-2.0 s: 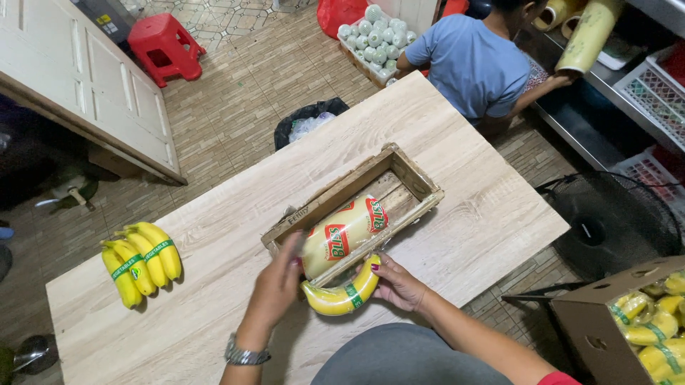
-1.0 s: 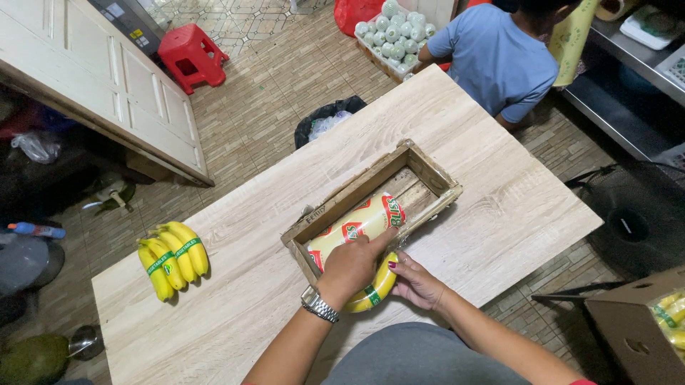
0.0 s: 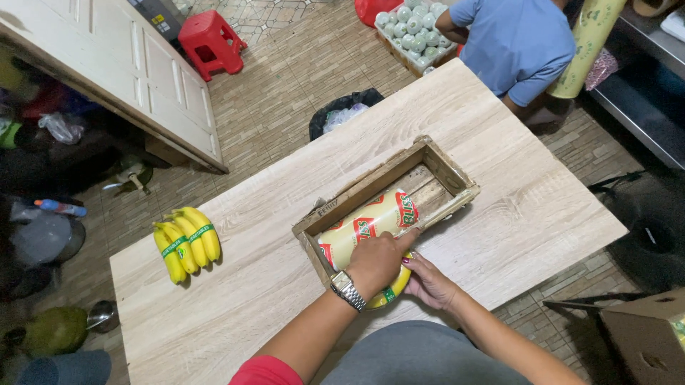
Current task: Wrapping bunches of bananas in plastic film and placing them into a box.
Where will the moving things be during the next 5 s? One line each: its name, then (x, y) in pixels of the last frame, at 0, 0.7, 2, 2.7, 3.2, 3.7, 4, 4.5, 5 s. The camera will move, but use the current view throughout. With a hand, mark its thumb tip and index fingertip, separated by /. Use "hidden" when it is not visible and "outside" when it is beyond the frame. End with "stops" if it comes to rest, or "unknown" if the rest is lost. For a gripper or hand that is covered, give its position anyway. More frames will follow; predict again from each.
banana bunch with green band: (392, 291) (389, 287) (387, 304) (383, 306) (403, 319) (402, 300) (400, 305) (400, 314) (386, 311)
clear and red utility knife: hidden (384, 251) (307, 313) (301, 345) stops
left hand: (396, 251)/(415, 233) (359, 266)/(378, 257) (297, 324)/(316, 305) (308, 327)/(375, 308) (408, 359)/(405, 306) (405, 315)/(399, 295) (394, 309)/(394, 293) (402, 310)/(403, 285) (365, 292)/(386, 286)
right hand: (399, 258)/(391, 245) (404, 257)/(394, 256) (407, 272)/(402, 270) (401, 270)/(394, 283) (406, 290)/(408, 282) (404, 260)/(401, 271) (398, 253)/(401, 264) (398, 298)/(389, 299) (389, 305)/(372, 289)

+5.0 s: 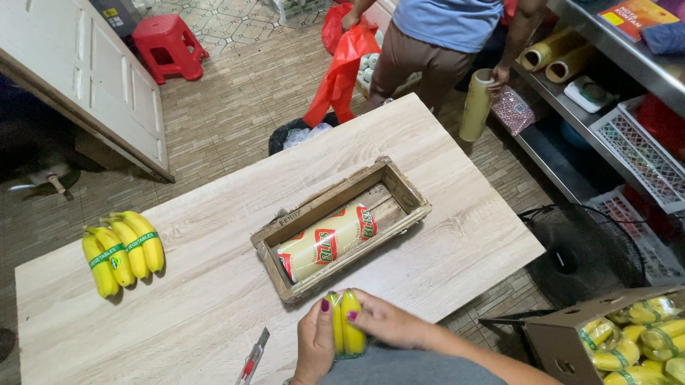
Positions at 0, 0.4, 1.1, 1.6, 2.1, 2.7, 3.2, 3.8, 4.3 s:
banana bunch with green band: (345, 323) (347, 320) (323, 296) (298, 287) (374, 283) (461, 301) (554, 302) outside outside
left hand: (326, 304)/(345, 299) (331, 312)/(337, 320) (307, 297)/(313, 296) (267, 281)/(288, 265) (369, 305)/(356, 280) (454, 284)/(413, 244) (538, 273)/(525, 245) (486, 295)/(487, 247) (469, 289)/(492, 248)
right hand: (349, 316)/(332, 301) (349, 300)/(342, 302) (345, 305)/(327, 290) (363, 305)/(346, 298) (403, 289)/(370, 320) (483, 304)/(453, 272) (578, 309)/(545, 275) outside outside

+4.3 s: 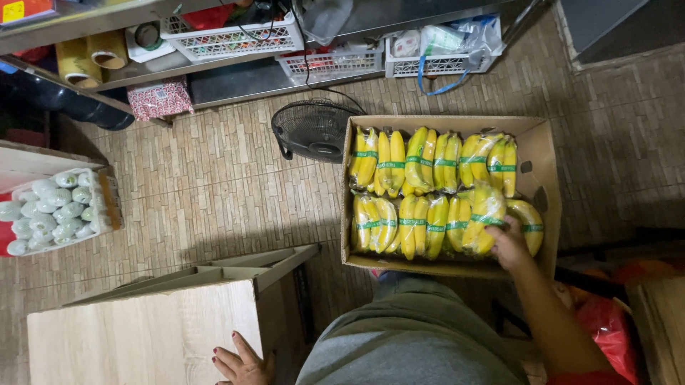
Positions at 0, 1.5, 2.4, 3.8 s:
banana bunch with green band: (485, 219) (451, 234) (445, 228) (452, 227)
right hand: (486, 226)/(501, 215) (449, 221)/(465, 210) (443, 215)/(456, 192) (463, 206)/(468, 198)

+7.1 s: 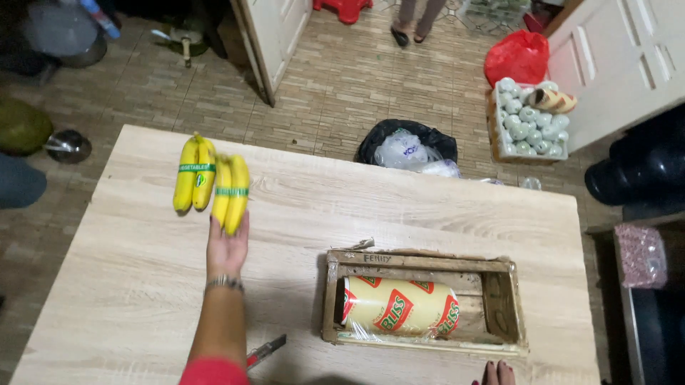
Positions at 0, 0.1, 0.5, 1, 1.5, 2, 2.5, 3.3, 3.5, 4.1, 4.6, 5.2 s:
banana bunch with green band: (230, 192) (238, 218) (312, 359) outside (533, 382) outside outside outside outside outside outside (538, 379)
roll of plastic film: (399, 308) (399, 308) (399, 308) (399, 308) (399, 308) (399, 308) (402, 304) (411, 293) (410, 292) (418, 308) (431, 329) (416, 334)
left hand: (213, 214)/(223, 206) (218, 242)/(233, 232) (281, 376)/(292, 351) outside outside outside outside (398, 293)/(388, 281) (398, 278)/(391, 276) (473, 359)/(456, 341) outside outside

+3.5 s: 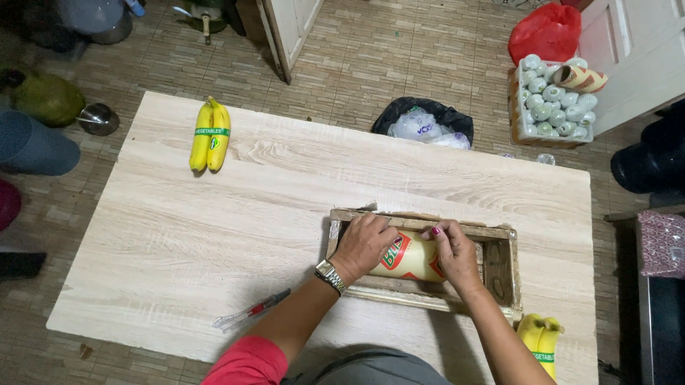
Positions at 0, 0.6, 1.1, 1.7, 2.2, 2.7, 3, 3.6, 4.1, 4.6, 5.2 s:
banana bunch with green band: (541, 350) (541, 350) (541, 350) (531, 346) (507, 332) (440, 343) (425, 356) (419, 362) (428, 370) (428, 355) (434, 359)
roll of plastic film: (407, 256) (402, 258) (412, 277) (395, 283) stops
left hand: (395, 241)/(387, 238) (449, 300)/(434, 285) outside outside outside outside/(453, 378) (427, 319)/(417, 318) (407, 331)/(409, 329) outside/(432, 330) (376, 328)/(392, 317) (365, 352)/(367, 355)
right hand: (438, 228)/(432, 231) (534, 318)/(525, 320) outside (507, 365)/(541, 367) (518, 379)/(545, 322) (461, 383)/(449, 320) (450, 384)/(443, 332) outside/(431, 343) outside/(437, 342) outside/(433, 321) outside/(435, 326)

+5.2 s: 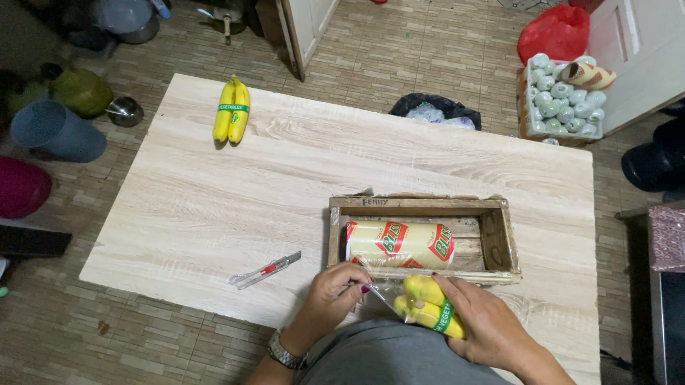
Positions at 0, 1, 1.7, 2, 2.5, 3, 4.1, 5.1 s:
banana bunch with green band: (433, 308) (409, 311) (405, 306) (399, 308) (408, 296) (399, 289) (397, 339) (386, 322)
left hand: (368, 285)/(370, 286) (411, 291)/(429, 279) (393, 345)/(392, 287) (373, 309)/(365, 308) (391, 328)/(383, 287) (393, 313)/(380, 295) (371, 372)/(378, 323) (379, 349)/(377, 298)
right hand: (453, 339)/(434, 276) (433, 337)/(409, 299) (440, 335)/(399, 281) (430, 325)/(391, 286) (426, 298)/(400, 287) (410, 275)/(408, 260) (411, 281)/(456, 240) (380, 310)/(391, 303)

